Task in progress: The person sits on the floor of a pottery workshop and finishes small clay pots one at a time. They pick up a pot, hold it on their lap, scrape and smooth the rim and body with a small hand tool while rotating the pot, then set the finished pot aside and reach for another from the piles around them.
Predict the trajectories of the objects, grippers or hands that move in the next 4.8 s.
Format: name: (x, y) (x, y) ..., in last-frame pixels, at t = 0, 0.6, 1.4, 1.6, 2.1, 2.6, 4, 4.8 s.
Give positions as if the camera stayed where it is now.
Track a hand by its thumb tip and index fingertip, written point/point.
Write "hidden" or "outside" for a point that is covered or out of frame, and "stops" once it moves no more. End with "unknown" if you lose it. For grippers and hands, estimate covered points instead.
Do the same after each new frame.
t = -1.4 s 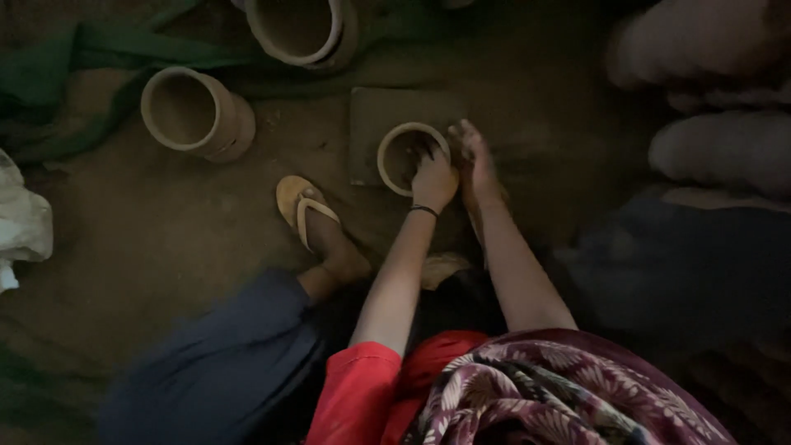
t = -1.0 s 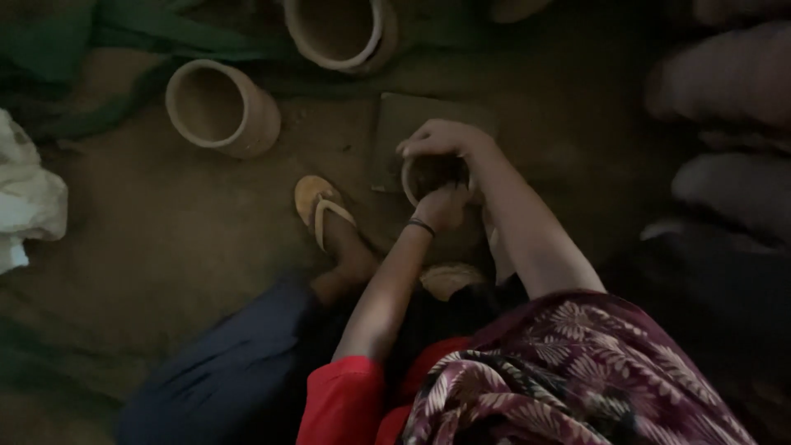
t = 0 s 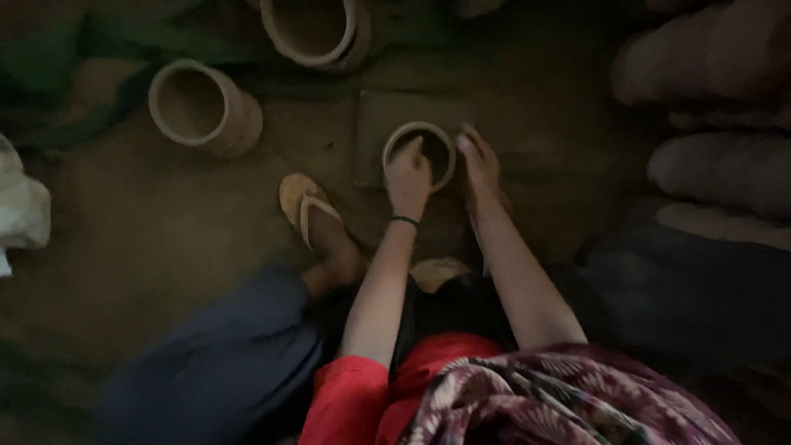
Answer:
small tan clay pot: (419, 157) (417, 156) (435, 153) (479, 217) (538, 223) (582, 306) (759, 151) outside
ring-shaped metal scraper: hidden (454, 129) (504, 164) (514, 149) (547, 160) (569, 228) (686, 179) (765, 172)
left hand: (426, 159)/(416, 138) (392, 151)/(388, 142) (446, 163)/(440, 163) (454, 166)/(453, 170) (491, 185)/(481, 205) (500, 220)/(506, 242) (634, 224)/(636, 150) (584, 197)/(578, 151)
right hand: (461, 139)/(462, 126) (433, 132)/(436, 109) (532, 148)/(518, 141) (534, 139)/(521, 130) (572, 145)/(533, 151) (563, 263)/(541, 207) (716, 206)/(702, 140) outside/(783, 151)

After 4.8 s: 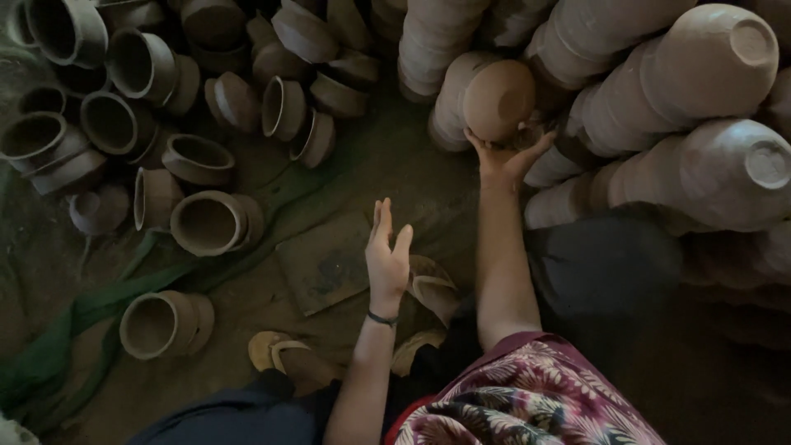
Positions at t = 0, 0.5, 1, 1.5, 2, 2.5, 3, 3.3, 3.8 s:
small tan clay pot: (498, 99) (480, 75) (446, 107) stops
grey clay pot: (339, 95) (339, 95) (339, 95) (339, 95) (339, 95) (355, 88) (372, 109) (336, 144) (348, 207)
ring-shaped metal scraper: (528, 133) (527, 92) (525, 78) (467, 80) (408, 82) (357, 84) (367, 73) (365, 96) (371, 153)
flat dark rectangular slab: (330, 260) (330, 260) (330, 260) (330, 260) (330, 260) (347, 265) (342, 269) (343, 269) (313, 272)
left hand: (406, 226)/(385, 199) (401, 224)/(381, 199) (397, 221)/(378, 197) (380, 236)/(371, 226) (336, 277)/(308, 291) (317, 278)/(307, 295) (327, 270)/(314, 284) (332, 270)/(314, 281) (311, 265)/(298, 263)
right hand: (557, 130)/(527, 115) (555, 72)/(536, 68) (550, 57)/(549, 57) (369, 202)/(388, 201) (322, 81)/(357, 87) (335, 69)/(351, 84) (352, 53)/(360, 63) (372, 63)/(351, 98) (378, 107)/(362, 172)

